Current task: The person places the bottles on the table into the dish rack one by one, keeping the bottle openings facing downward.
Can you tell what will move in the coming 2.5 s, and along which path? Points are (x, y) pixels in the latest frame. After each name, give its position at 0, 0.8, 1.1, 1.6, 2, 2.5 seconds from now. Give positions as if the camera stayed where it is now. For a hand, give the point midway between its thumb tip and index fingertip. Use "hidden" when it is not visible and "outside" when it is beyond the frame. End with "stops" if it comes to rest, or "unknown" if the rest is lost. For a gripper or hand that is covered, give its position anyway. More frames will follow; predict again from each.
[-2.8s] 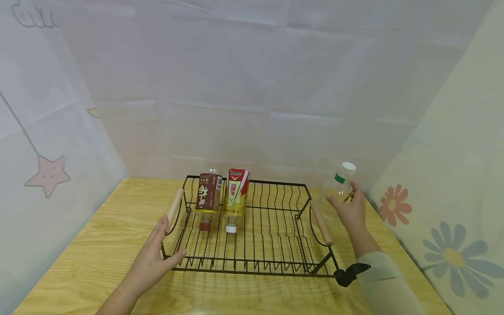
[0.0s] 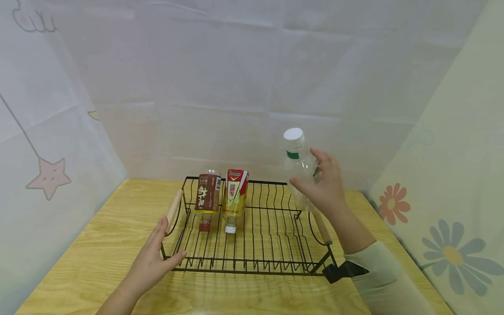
clear bottle with white and green label: (302, 171) (277, 184) (269, 188) (262, 200) (262, 206) (267, 208)
left hand: (180, 234) (203, 210) (222, 199) (242, 184) (244, 189) (245, 207)
right hand: (307, 164) (280, 179) (272, 185) (263, 199) (259, 208) (257, 215)

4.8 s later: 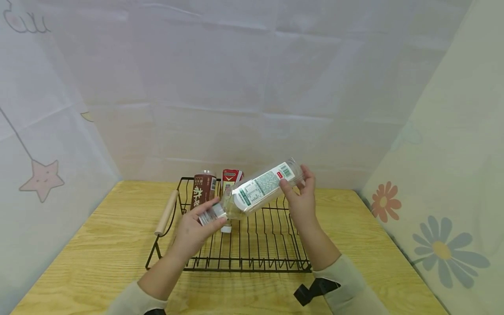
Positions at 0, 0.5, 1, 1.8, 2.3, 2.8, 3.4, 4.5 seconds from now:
clear bottle with white and green label: (254, 192) (258, 191) (259, 190) (269, 192) (268, 191) (261, 191) (257, 190) (256, 190)
left hand: (228, 210) (237, 222) (238, 222) (186, 212) (167, 231) (170, 238) stops
right hand: (297, 172) (296, 167) (292, 163) (286, 158) (283, 158) (275, 158) (269, 156) (267, 157)

